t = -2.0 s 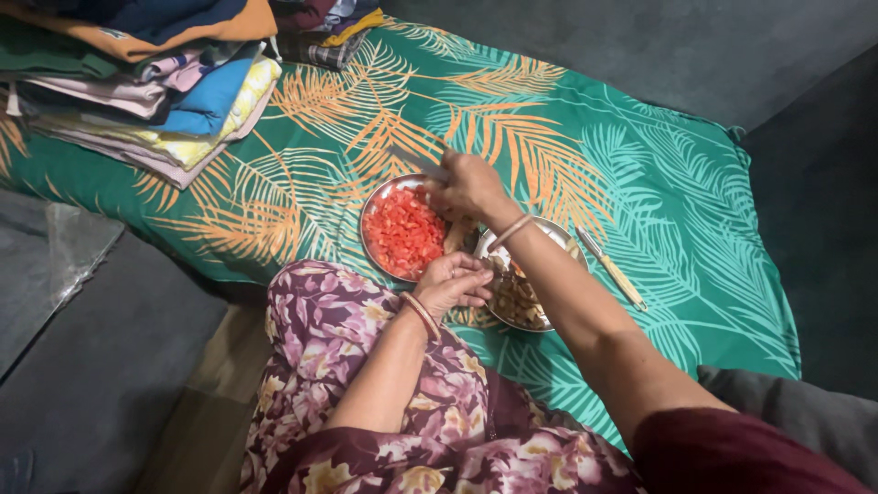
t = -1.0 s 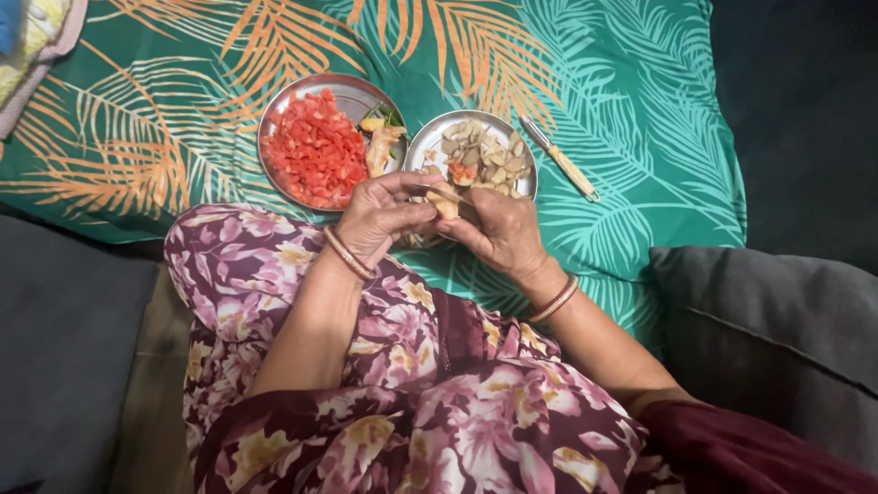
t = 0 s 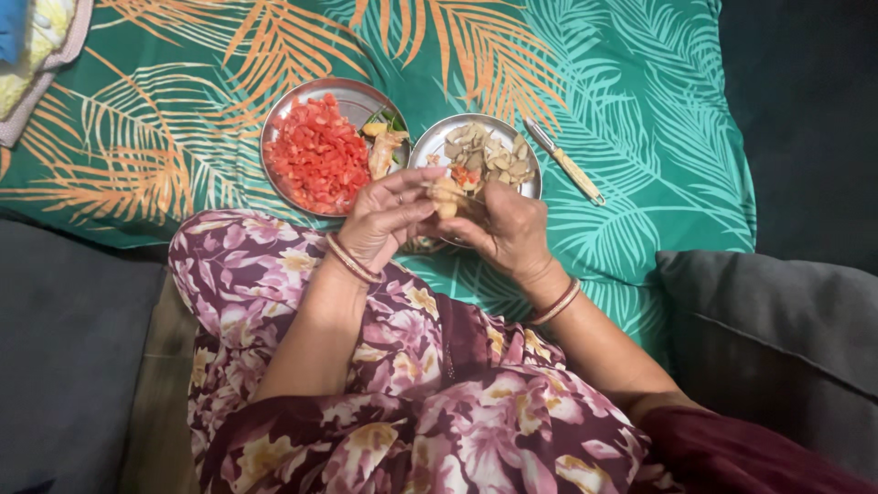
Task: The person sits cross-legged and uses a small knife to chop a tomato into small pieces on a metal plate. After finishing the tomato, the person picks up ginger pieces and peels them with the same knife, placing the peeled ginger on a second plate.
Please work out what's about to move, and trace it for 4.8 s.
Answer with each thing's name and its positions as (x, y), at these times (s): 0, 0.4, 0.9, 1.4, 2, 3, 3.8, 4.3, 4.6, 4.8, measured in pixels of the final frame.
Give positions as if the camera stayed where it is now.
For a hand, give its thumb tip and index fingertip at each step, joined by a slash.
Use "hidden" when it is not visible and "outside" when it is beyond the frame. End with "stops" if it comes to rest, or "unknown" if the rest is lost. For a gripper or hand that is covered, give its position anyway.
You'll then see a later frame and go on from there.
small kitchen knife: (461, 199) (449, 227) (443, 211) (447, 207) (441, 197) (446, 198) (443, 218) (445, 221) (452, 208) (443, 221)
small ginger piece: (446, 198) (445, 204) (443, 201) (445, 205) (440, 219) (437, 193) (443, 199) stops
right hand: (441, 222)/(485, 213) (439, 232)/(469, 229) (434, 231)/(471, 216) (436, 233)/(472, 210) (459, 212)/(457, 215) (437, 216)/(469, 208) (443, 222)/(466, 219) (449, 224)/(474, 225) (442, 231)/(473, 215) (444, 228)/(472, 228)

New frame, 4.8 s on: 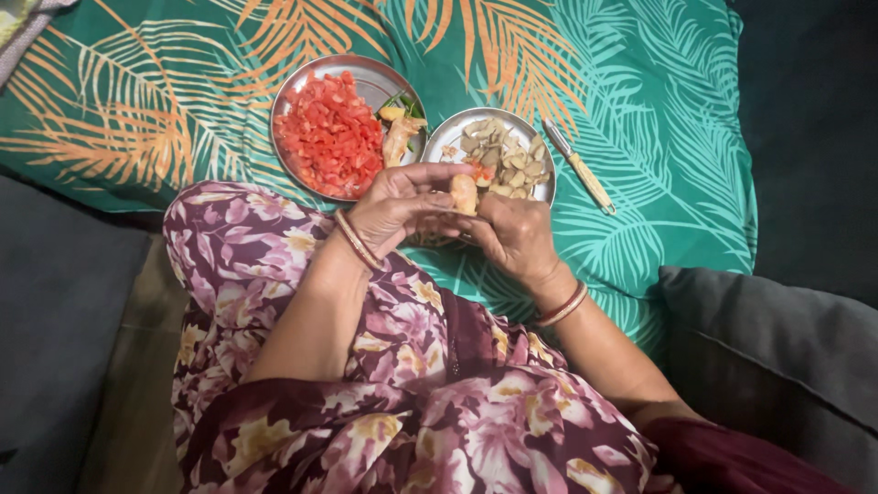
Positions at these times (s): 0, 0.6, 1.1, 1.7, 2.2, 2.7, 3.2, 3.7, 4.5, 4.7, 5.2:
small kitchen knife: (457, 214) (455, 231) (457, 218) (516, 134) (476, 174) (467, 189) (492, 176) (491, 155) (477, 192) (461, 204) (457, 209)
small ginger piece: (464, 193) (460, 206) (454, 195) (434, 176) (442, 177) (449, 182) (438, 173) (453, 188) stops
left hand: (445, 202)/(466, 172) (447, 199)/(464, 182) (442, 187)/(448, 173) (423, 183)/(437, 152) (427, 187)/(434, 152) (432, 197)/(437, 165) (415, 173)/(433, 141) (437, 190)/(449, 179) (444, 201)/(455, 170) stops
right hand: (457, 221)/(485, 224) (456, 230)/(472, 223) (468, 221)/(481, 220) (508, 160)/(533, 158) (468, 195)/(479, 192) (448, 204)/(480, 201) (481, 190)/(498, 193) (474, 185)/(477, 182) (458, 210)/(484, 211) (458, 212)/(478, 214) (456, 212)/(479, 218)

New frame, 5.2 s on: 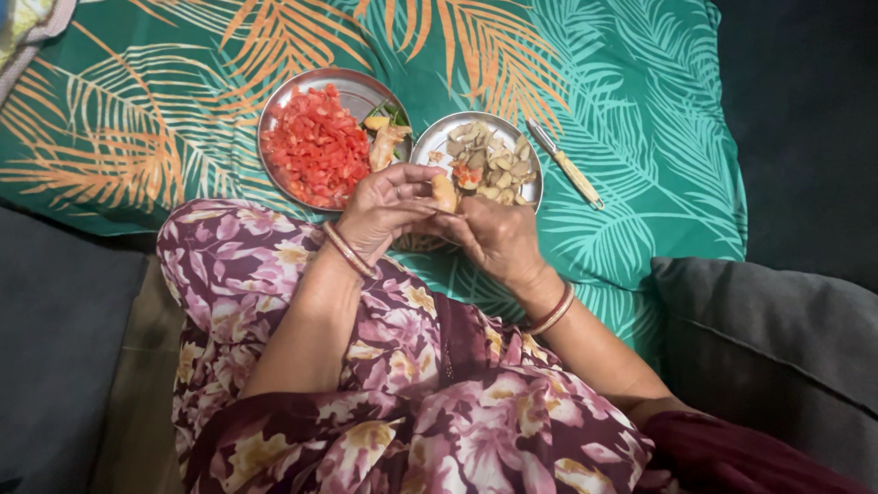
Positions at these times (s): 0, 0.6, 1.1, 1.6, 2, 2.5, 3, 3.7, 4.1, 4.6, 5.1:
small kitchen knife: (447, 214) (449, 207) (449, 219) (495, 151) (497, 154) (483, 203) (463, 201) (459, 200) (453, 209) (448, 210) (448, 201)
small ginger piece: (444, 193) (449, 194) (448, 201) (441, 183) (466, 164) (483, 180) (459, 184) (456, 185) (452, 191) stops
left hand: (428, 205)/(437, 174) (434, 212)/(444, 175) (436, 210)/(443, 177) (429, 201)/(434, 162) (454, 185)/(450, 135) (470, 203)/(479, 154) (448, 202)/(453, 162) (442, 202)/(450, 164) (443, 204)/(452, 169) (444, 204)/(452, 171) (440, 206)/(451, 177)
right hand: (446, 217)/(470, 222) (443, 217)/(463, 215) (451, 222)/(473, 225) (485, 181)/(513, 172) (491, 184)/(512, 186) (482, 212)/(511, 214) (461, 206)/(489, 206) (459, 209)/(480, 211) (450, 217)/(471, 214) (456, 216)/(478, 218) (459, 211)/(474, 213)

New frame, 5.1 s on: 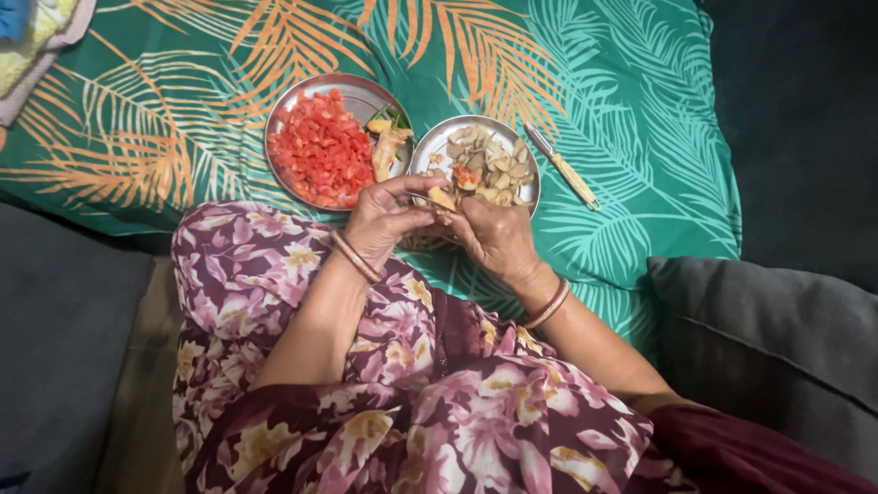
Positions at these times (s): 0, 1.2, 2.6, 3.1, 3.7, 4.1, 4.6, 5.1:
small kitchen knife: (439, 207) (449, 184) (457, 200) (453, 199) (453, 199) (443, 215) (439, 228) (438, 229)
right hand: (449, 217)/(465, 219) (472, 198)/(478, 201) (443, 218)/(475, 212) (441, 219)/(472, 212) (437, 225)/(472, 215) (438, 223)/(465, 221) (436, 233)/(465, 228) (435, 234)/(461, 228)

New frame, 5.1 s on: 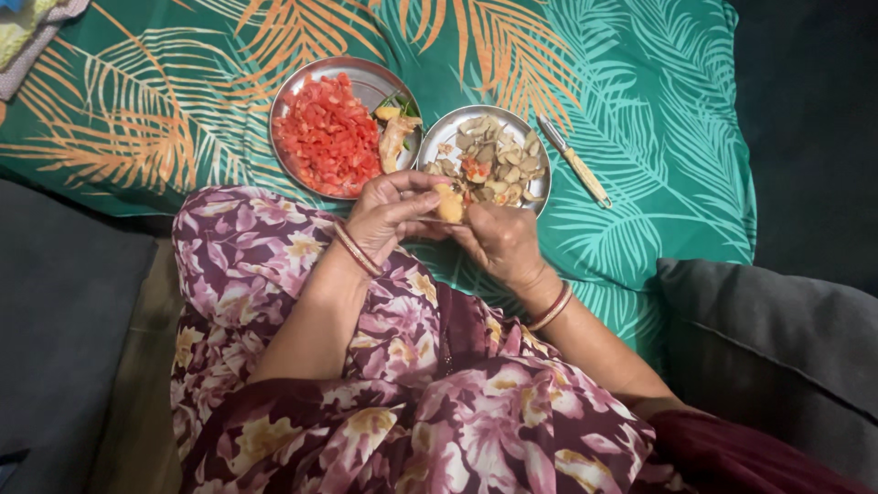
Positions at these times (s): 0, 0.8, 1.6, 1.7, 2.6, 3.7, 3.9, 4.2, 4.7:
small kitchen knife: (449, 224) (461, 220) (499, 163) (503, 156) (453, 204) (475, 202) (466, 209) (456, 226) (457, 228)
small ginger piece: (449, 203) (444, 220) (440, 183) (445, 186) (447, 192) (460, 203) (458, 211) (452, 207) (459, 207)
left hand: (433, 198)/(443, 184) (437, 207)/(453, 200) (423, 186)/(433, 162) (426, 186)/(433, 163) (435, 203)/(445, 177) (446, 200)/(460, 179) (447, 210)/(458, 192) (443, 201)/(454, 190) (442, 202)/(455, 190)
right hand: (445, 229)/(472, 224) (445, 245)/(469, 219) (490, 191)/(507, 165) (488, 183)/(510, 174) (454, 207)/(479, 216) (455, 224)/(493, 207) (450, 236)/(487, 214) (451, 230)/(487, 226) (459, 228)/(491, 229)

